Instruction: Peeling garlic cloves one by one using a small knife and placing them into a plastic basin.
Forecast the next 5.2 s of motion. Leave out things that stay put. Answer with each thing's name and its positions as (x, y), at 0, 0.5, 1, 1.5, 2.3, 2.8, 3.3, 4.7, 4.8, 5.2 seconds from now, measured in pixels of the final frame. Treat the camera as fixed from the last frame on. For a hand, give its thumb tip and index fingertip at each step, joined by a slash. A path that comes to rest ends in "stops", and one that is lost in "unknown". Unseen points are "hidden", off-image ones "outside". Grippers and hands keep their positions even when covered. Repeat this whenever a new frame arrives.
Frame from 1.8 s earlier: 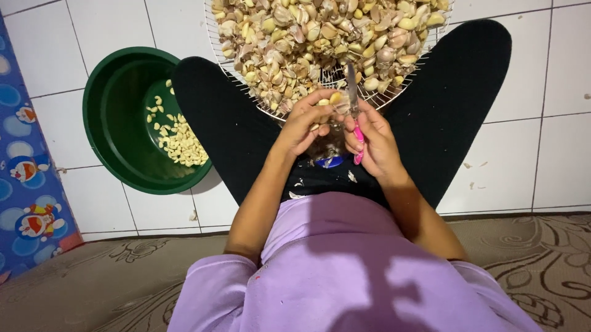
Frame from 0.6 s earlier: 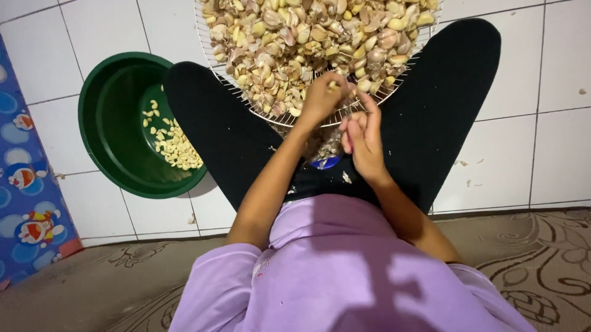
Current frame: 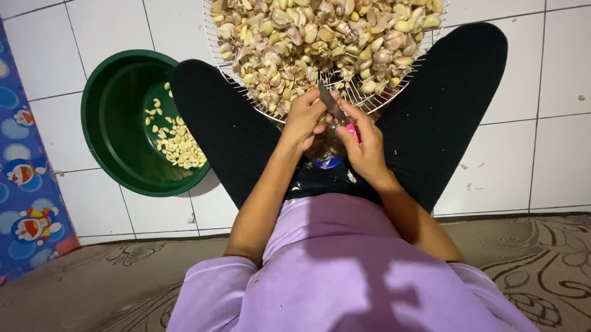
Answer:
small knife with pink handle: (340, 114) (342, 115) (340, 116) (372, 101) (337, 123) (331, 120) (356, 122) (366, 112) (353, 121) (342, 124)
handful of garlic cloves: (323, 114) (324, 119) (324, 124) (326, 116) (321, 126) (314, 119) (321, 110) (317, 104) (316, 107) (317, 110)
left hand: (336, 95)/(334, 99) (327, 98)/(332, 98) (327, 105)/(330, 103) (338, 109)/(340, 105) (318, 99)/(323, 103) (322, 103)/(321, 101) (329, 104)/(328, 94) (323, 101)/(319, 89) (326, 104)/(324, 90) (336, 113)/(329, 100)
right hand: (337, 129)/(343, 103) (347, 125)/(358, 95) (338, 128)/(343, 102) (335, 121)/(350, 106) (342, 126)/(338, 100) (329, 130)/(329, 107) (361, 111)/(360, 89) (370, 106)/(368, 86) (356, 113)/(355, 92) (340, 122)/(341, 95)

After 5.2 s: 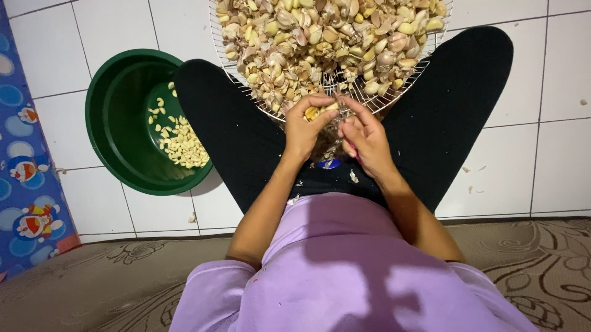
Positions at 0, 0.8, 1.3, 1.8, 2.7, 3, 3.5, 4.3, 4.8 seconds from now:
small knife with pink handle: (345, 124) (345, 124) (314, 162) (315, 163) (352, 118) (348, 122) (344, 125) (336, 150) (346, 121)
handful of garlic cloves: (320, 111) (300, 112) (157, 138) hidden hidden hidden hidden hidden hidden
handful of garlic cloves: hidden hidden hidden hidden (335, 106) (334, 108) (331, 109) (319, 106) (311, 105)
left hand: (339, 114)/(332, 101) (291, 89)/(301, 91) (165, 123)/(145, 126) (202, 73)/(187, 62) (333, 106)/(336, 97) (331, 106)/(335, 96) (338, 110)/(334, 96) (309, 111)/(315, 109) (308, 100)/(312, 92)
right hand: (343, 123)/(344, 96) (352, 120)/(349, 98) (311, 171)/(314, 167) (315, 169)/(305, 155) (356, 121)/(352, 97) (351, 122)/(347, 101) (348, 124)/(343, 104) (321, 161)/(322, 154) (350, 123)/(343, 103)

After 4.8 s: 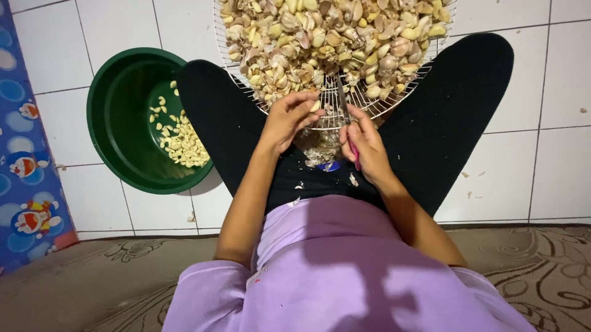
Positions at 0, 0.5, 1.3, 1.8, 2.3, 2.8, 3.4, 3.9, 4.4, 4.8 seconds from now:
small knife with pink handle: (348, 124) (337, 127) (348, 123) (339, 153) (342, 129) (343, 129) (354, 125) (344, 123) (331, 156) (335, 150)
handful of garlic cloves: (314, 107) (326, 124) (335, 111) (331, 111) (328, 112) (332, 122) (331, 114) (330, 113) (304, 97) (308, 106)
left hand: (311, 102)/(315, 94) (324, 115)/(321, 105) (330, 112)/(332, 102) (317, 106)/(324, 95) (323, 104)/(331, 98) (333, 117)/(337, 109) (335, 115)/(332, 103) (328, 112)/(330, 104) (312, 95)/(314, 89) (318, 105)/(314, 98)
right hand: (353, 126)/(346, 105) (335, 135)/(341, 106) (353, 125)/(340, 109) (323, 160)/(322, 145) (347, 129)/(345, 104) (346, 128)/(346, 106) (356, 122)/(354, 101) (348, 126)/(342, 107) (320, 171)/(316, 143) (321, 153)/(326, 119)

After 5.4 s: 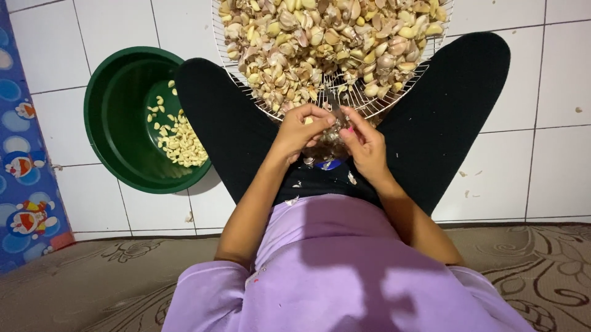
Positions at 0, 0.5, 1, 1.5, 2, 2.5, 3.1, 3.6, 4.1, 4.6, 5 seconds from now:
small knife with pink handle: (343, 123) (350, 121) (359, 124) (348, 130) (341, 128) (338, 124) (343, 148) (331, 155) (327, 152) (348, 127) (363, 117)
handful of garlic cloves: (314, 120) (325, 112) (329, 109) (331, 112) (329, 114) (325, 128) (322, 107) (320, 90) (323, 93) (327, 97) (329, 100)
left hand: (332, 121)/(328, 117) (333, 107)/(335, 97) (326, 109)/(331, 99) (324, 110)/(332, 102) (322, 110)/(329, 103) (323, 122)/(325, 115) (317, 86)/(319, 77) (318, 78)/(327, 81) (318, 79)/(322, 75) (335, 86)/(326, 79) (345, 101)/(343, 86)
right hand: (341, 132)/(345, 108) (354, 124)/(346, 104) (361, 118)/(360, 96) (346, 129)/(343, 105) (342, 133)/(343, 107) (333, 136)/(337, 114) (326, 151)/(336, 160) (319, 163)/(319, 147) (317, 163)/(315, 139) (352, 123)/(354, 100) (366, 115)/(365, 98)

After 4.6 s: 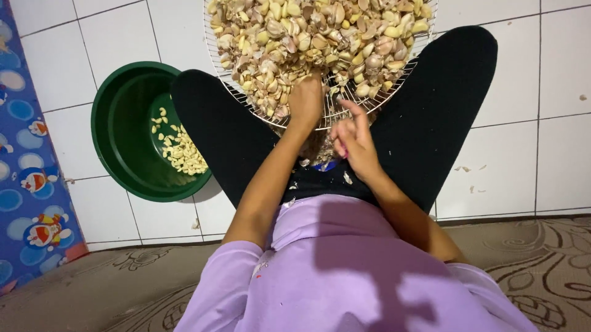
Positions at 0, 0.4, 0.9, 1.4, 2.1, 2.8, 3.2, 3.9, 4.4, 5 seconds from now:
small knife with pink handle: (338, 129) (352, 118) (346, 116) (353, 118) (344, 130) (330, 121) (344, 126) (340, 132) (345, 121) (321, 154)
handful of garlic cloves: (317, 100) (320, 103) (318, 111) (315, 111) (325, 122) (319, 121) (319, 115) (321, 124) (313, 119) (315, 105)
left hand: (327, 89)/(318, 82) (335, 103)/(332, 89) (334, 113)/(333, 98) (328, 106)/(328, 97) (329, 107)/(328, 101) (321, 111)/(322, 107) (326, 114)/(328, 103) (325, 111)/(326, 99) (315, 116)/(314, 101) (305, 83)/(308, 82)
right hand: (341, 125)/(343, 102) (355, 116)/(354, 99) (352, 118)/(345, 102) (361, 118)/(353, 103) (342, 122)/(343, 101) (333, 131)/(337, 107) (346, 122)/(345, 103) (339, 126)/(338, 101) (350, 123)/(345, 101) (313, 162)/(310, 145)

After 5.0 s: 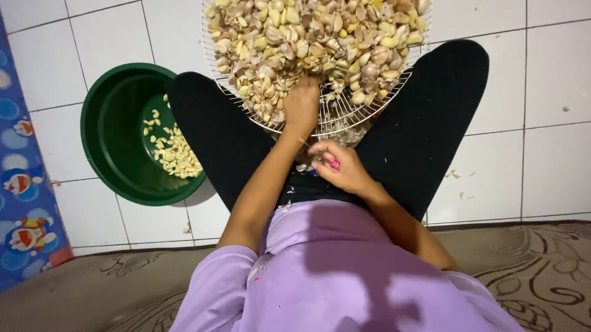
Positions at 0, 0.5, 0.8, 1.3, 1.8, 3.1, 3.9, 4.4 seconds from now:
small knife with pink handle: (323, 158) (349, 129) (340, 132) (343, 135) (347, 124) (332, 124) (322, 160) (335, 149)
handful of garlic cloves: (317, 108) (319, 96) (328, 121) (315, 117) (323, 109) (322, 114) (288, 95) hidden
left hand: (308, 87)/(311, 85) (326, 96)/(324, 89) (331, 113)/(331, 109) (328, 115)/(326, 110) (331, 100)/(332, 95) (323, 115)/(328, 102) (298, 85)/(301, 81) (323, 93)/(327, 83)
right hand: (314, 166)/(312, 149) (352, 121)/(354, 100) (344, 126)/(341, 105) (343, 127)/(338, 112) (353, 122)/(341, 110) (331, 140)/(340, 110) (312, 175)/(309, 147) (329, 141)/(331, 116)

